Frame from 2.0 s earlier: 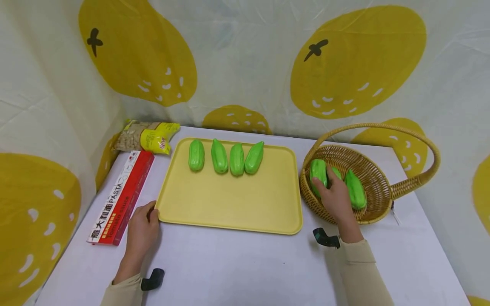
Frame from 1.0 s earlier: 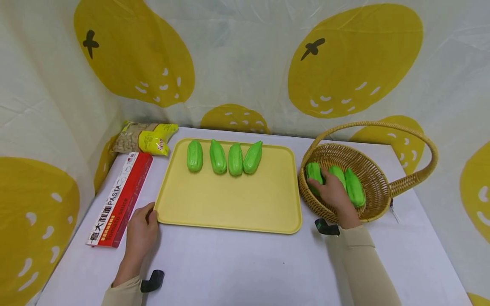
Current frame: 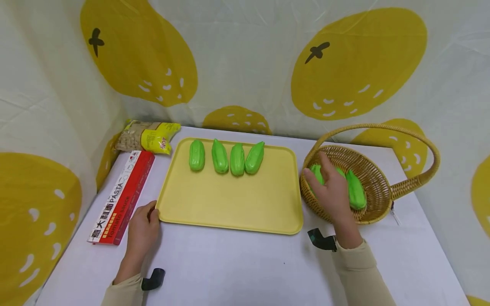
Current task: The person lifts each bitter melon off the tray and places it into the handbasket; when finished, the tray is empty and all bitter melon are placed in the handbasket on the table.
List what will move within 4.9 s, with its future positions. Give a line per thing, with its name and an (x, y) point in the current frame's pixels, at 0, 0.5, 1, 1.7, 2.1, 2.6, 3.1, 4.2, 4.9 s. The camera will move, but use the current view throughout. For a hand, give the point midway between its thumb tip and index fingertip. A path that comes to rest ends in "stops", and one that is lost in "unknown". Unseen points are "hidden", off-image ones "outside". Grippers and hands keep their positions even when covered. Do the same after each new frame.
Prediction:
green bitter melon: (255, 158) (255, 158) (255, 158) (255, 158) (254, 158) (255, 157) (255, 157) (257, 157) (267, 157)
right hand: (318, 162) (291, 163) (277, 162) (268, 157) (264, 156) (261, 157) (262, 158) (265, 159) (275, 160)

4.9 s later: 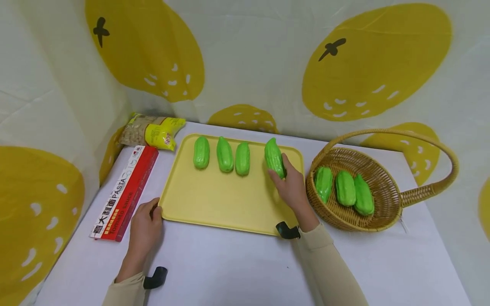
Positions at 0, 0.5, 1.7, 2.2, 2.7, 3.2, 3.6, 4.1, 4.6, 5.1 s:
green bitter melon: (274, 158) (280, 160) (306, 176) (319, 179) (330, 183) (335, 183) (337, 183) stops
right hand: (282, 161) (288, 164) (316, 181) (329, 185) (340, 188) (346, 186) (346, 186) (347, 184) stops

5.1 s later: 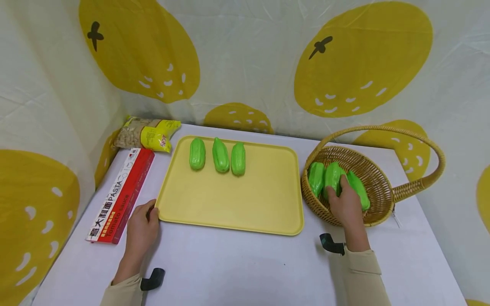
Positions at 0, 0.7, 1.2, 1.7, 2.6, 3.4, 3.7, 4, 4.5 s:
right hand: (343, 180) (337, 172) (308, 168) (276, 165) (251, 163) (244, 160) stops

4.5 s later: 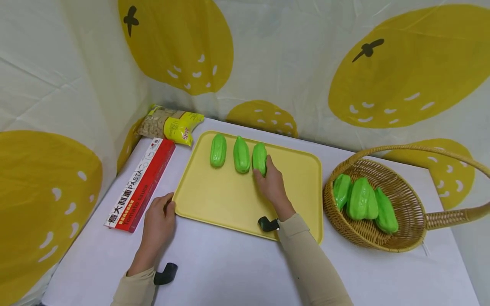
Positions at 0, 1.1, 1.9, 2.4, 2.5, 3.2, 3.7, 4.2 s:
green bitter melon: (260, 160) (267, 160) (280, 164) (290, 168) (293, 169) (309, 178) (326, 184) (337, 188)
right hand: (267, 162) (275, 164) (287, 168) (297, 174) (300, 176) (317, 186) (334, 193) (345, 197)

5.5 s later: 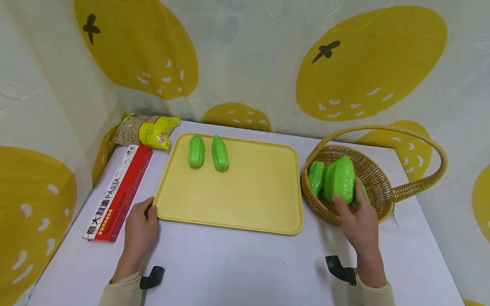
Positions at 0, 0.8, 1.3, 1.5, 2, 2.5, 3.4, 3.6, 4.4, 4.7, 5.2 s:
green bitter melon: (344, 179) (354, 182) stops
right hand: (353, 185) (362, 185) (362, 186) (362, 185) (362, 184) (363, 182) (329, 170) (305, 168) (262, 162) (253, 160) (240, 159)

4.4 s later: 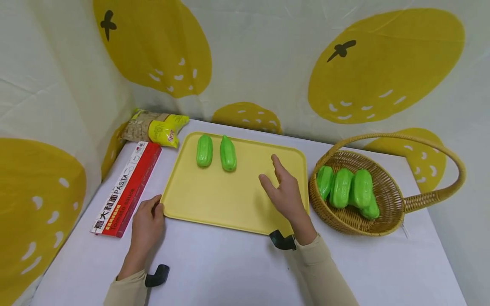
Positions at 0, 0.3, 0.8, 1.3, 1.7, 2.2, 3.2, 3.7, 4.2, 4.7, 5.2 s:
green bitter melon: (227, 154) (227, 154) (227, 154) (227, 154) (228, 153) (228, 152) (229, 152) (231, 150) (235, 152) (243, 155) (253, 154)
right hand: (272, 165) (263, 162) (249, 160) (240, 158) (237, 156) (233, 153) (236, 154) (238, 153) (243, 155) (250, 157) (261, 158)

